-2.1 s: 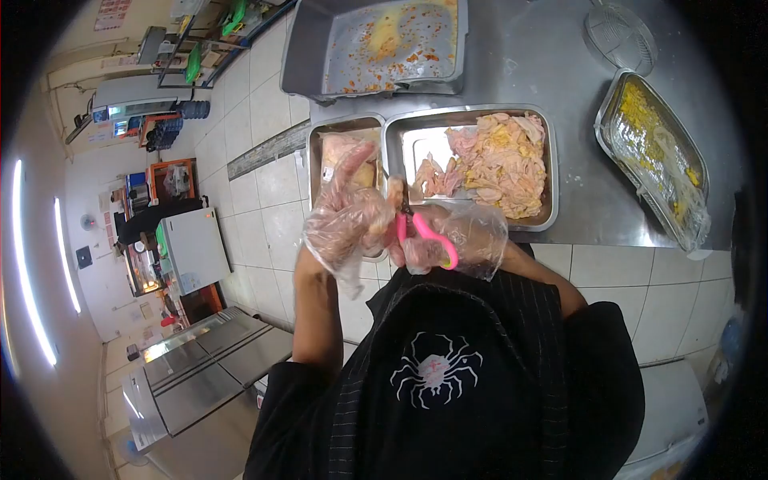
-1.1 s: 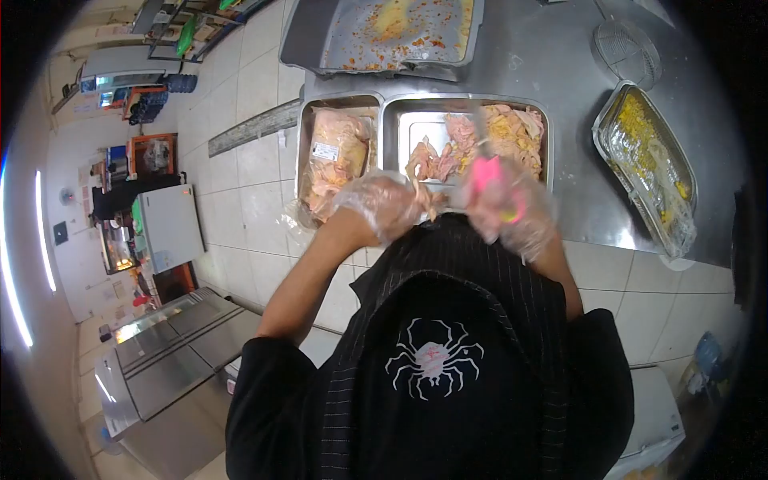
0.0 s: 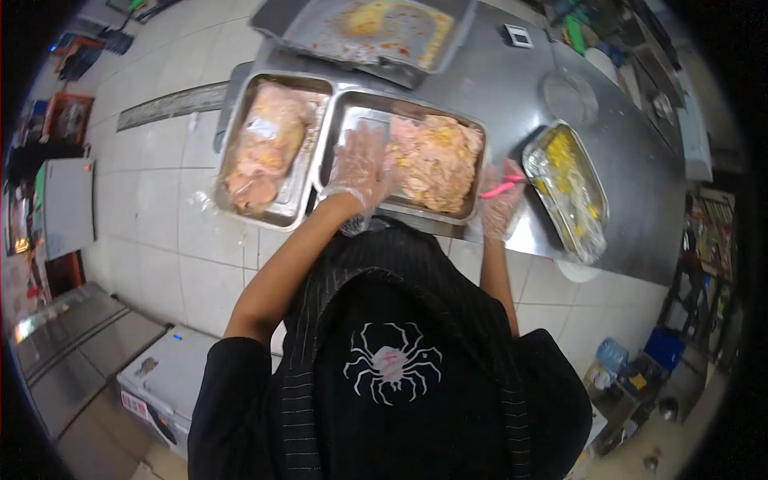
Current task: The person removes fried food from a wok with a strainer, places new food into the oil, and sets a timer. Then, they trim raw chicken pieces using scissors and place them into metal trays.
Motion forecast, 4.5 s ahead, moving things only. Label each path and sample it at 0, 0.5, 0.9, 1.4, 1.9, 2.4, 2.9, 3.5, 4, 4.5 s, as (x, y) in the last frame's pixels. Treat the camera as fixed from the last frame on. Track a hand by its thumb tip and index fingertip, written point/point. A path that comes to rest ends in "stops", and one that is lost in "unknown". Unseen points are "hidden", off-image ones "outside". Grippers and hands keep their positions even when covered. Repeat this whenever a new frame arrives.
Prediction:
pink-handled scissors: (511, 182) (500, 185) (507, 163) (356, 154) (403, 147) (443, 119) (468, 123) (380, 184) (377, 171) (387, 157)
large raw chicken skin piece: hidden hidden hidden (321, 152) (367, 152) (392, 151) (404, 137) (380, 102) (377, 105) (386, 108)
left hand: (399, 158)/(369, 120) (424, 173)/(400, 131) (253, 160)/(253, 160) (326, 116)/(337, 118) (371, 123)/(357, 94) (370, 118)/(375, 122) (394, 114)/(405, 126) (390, 75)/(390, 82) (379, 57)/(376, 64) (393, 88)/(380, 68)
right hand: (488, 167)/(505, 160) (475, 171)/(492, 165) (481, 147)/(499, 137) (323, 159)/(334, 129) (382, 159)/(395, 134) (416, 125)/(420, 114) (443, 114)/(441, 107) (378, 186)/(359, 184) (367, 203)/(355, 177) (377, 187)/(372, 176)

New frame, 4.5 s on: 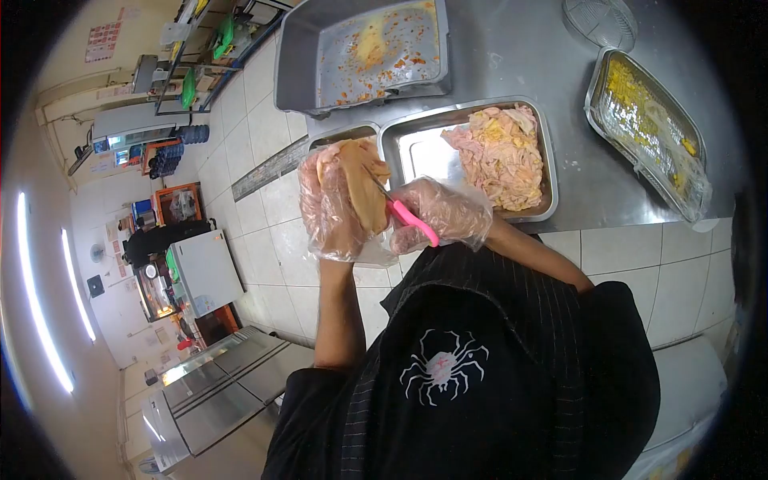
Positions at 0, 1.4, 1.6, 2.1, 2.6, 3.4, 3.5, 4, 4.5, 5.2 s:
pink-handled scissors: (398, 209) (412, 133) (340, 100) (301, 105) (420, 101) (372, 222) (364, 217) (339, 234) (382, 243) (346, 267)
large raw chicken skin piece: (360, 180) (352, 185) (339, 180) (359, 160) (349, 164) (320, 176) (317, 183) (285, 234) (303, 245) (290, 251)
left hand: (351, 164)/(340, 146) (322, 186)/(329, 166) (318, 197)/(317, 169) (337, 156)/(352, 146) (307, 145)/(327, 134) (280, 145)/(293, 137) (282, 151)/(294, 143) (266, 215)/(265, 205) (277, 249)/(303, 230) (272, 240)/(304, 245)
right hand: (389, 245)/(396, 227) (371, 160)/(381, 149) (314, 135)/(321, 119) (300, 168)/(313, 117) (395, 139)/(395, 121) (367, 259)/(360, 231) (359, 257)/(354, 232) (339, 283)/(343, 254) (364, 273)/(368, 241) (340, 295)/(344, 262)

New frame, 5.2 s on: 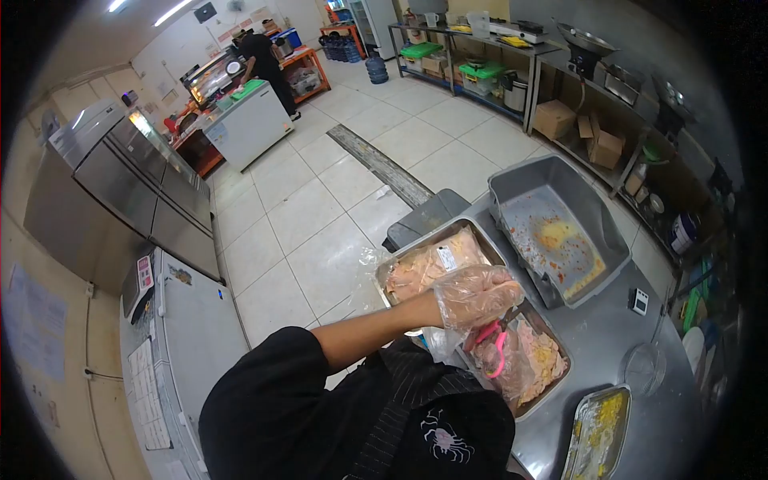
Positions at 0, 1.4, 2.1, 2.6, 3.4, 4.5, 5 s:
pink-handled scissors: (492, 337) (510, 343) (516, 359) (527, 349) (495, 347) (507, 333) (522, 332)
large raw chicken skin piece: (504, 300) (517, 320) (515, 338) (518, 326) (520, 267) (534, 290) (529, 307)
left hand: (519, 289)/(506, 306) (528, 312)/(518, 320) (497, 349)/(505, 346) (525, 324)/(520, 323) (534, 264)/(530, 264) (544, 272)/(539, 257) (532, 302)/(536, 278)
right hand: (482, 347)/(477, 328) (487, 362)/(493, 342) (499, 358)/(498, 349) (517, 338)/(518, 333) (489, 346)/(479, 332) (487, 346)/(488, 336) (507, 344)/(500, 332)

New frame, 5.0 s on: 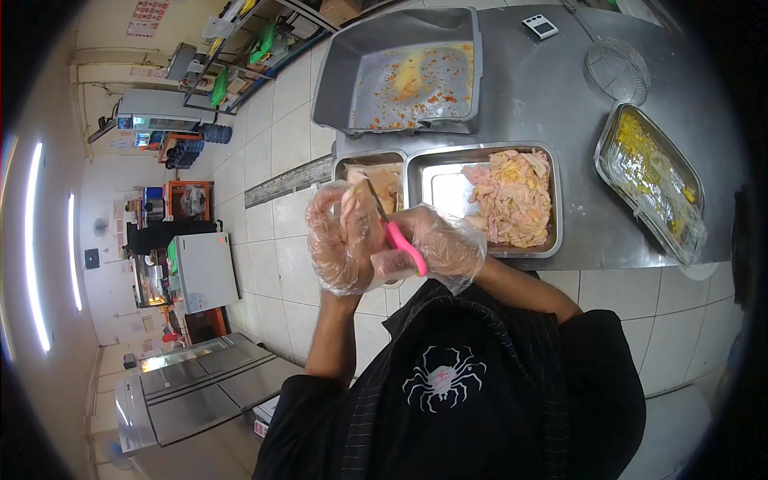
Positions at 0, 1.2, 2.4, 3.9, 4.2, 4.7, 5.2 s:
pink-handled scissors: (394, 230) (408, 240) (306, 137) (382, 209) (391, 197) (384, 227) (390, 259)
large raw chicken skin piece: (361, 214) (380, 225) (352, 193) (352, 175) (358, 195) (362, 191) (363, 209)
left hand: (355, 208)/(334, 188) (367, 208)/(362, 198) (333, 179)/(345, 152) (357, 174)/(317, 144) (353, 186)/(335, 163) (371, 198)/(337, 159) (341, 187)/(340, 177)
right hand: (376, 268)/(383, 250) (392, 258)/(396, 257) (297, 185)/(299, 162) (365, 228)/(367, 225) (366, 223)/(374, 219) (364, 234)/(362, 251) (372, 265)/(377, 283)

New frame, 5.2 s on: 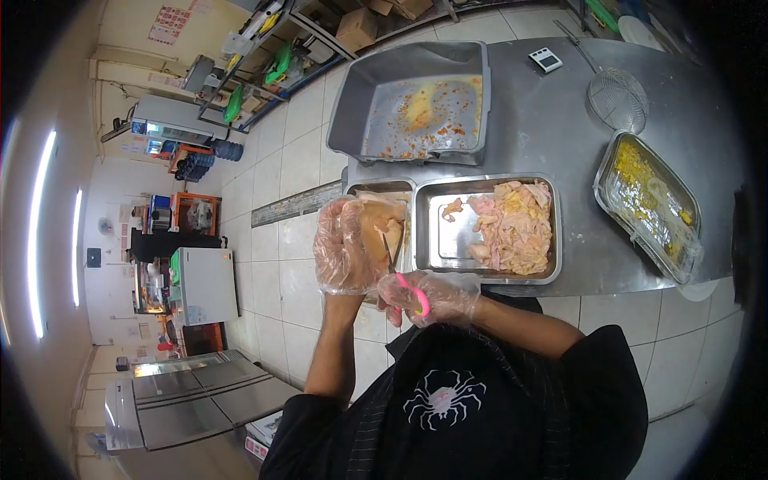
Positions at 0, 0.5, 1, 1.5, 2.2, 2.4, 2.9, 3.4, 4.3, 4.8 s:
pink-handled scissors: (400, 278) (414, 266) (406, 266) (416, 251) (451, 211) (472, 215) (413, 252) (402, 267) (548, 231) (472, 252)
large raw chicken skin piece: (377, 230) (382, 240) (388, 225) (397, 241) (408, 238) (409, 227) (385, 229) (380, 237) (466, 247) hidden
left hand: (359, 209)/(358, 200) (378, 237)/(357, 207) (373, 214)/(365, 200) (406, 263)/(381, 232) (398, 255)/(393, 215) (395, 227)/(381, 190) (381, 226)/(364, 180) (390, 253)/(384, 237) (458, 239)/(449, 208) (445, 198)/(417, 172)
right hand: (383, 282)/(386, 301) (404, 265)/(402, 279) (385, 283)/(384, 279) (393, 266)/(393, 263) (425, 222)/(429, 212) (446, 217)/(453, 210) (398, 265)/(388, 263) (389, 306)/(396, 289) (532, 236)/(527, 237) (445, 257)/(448, 238)

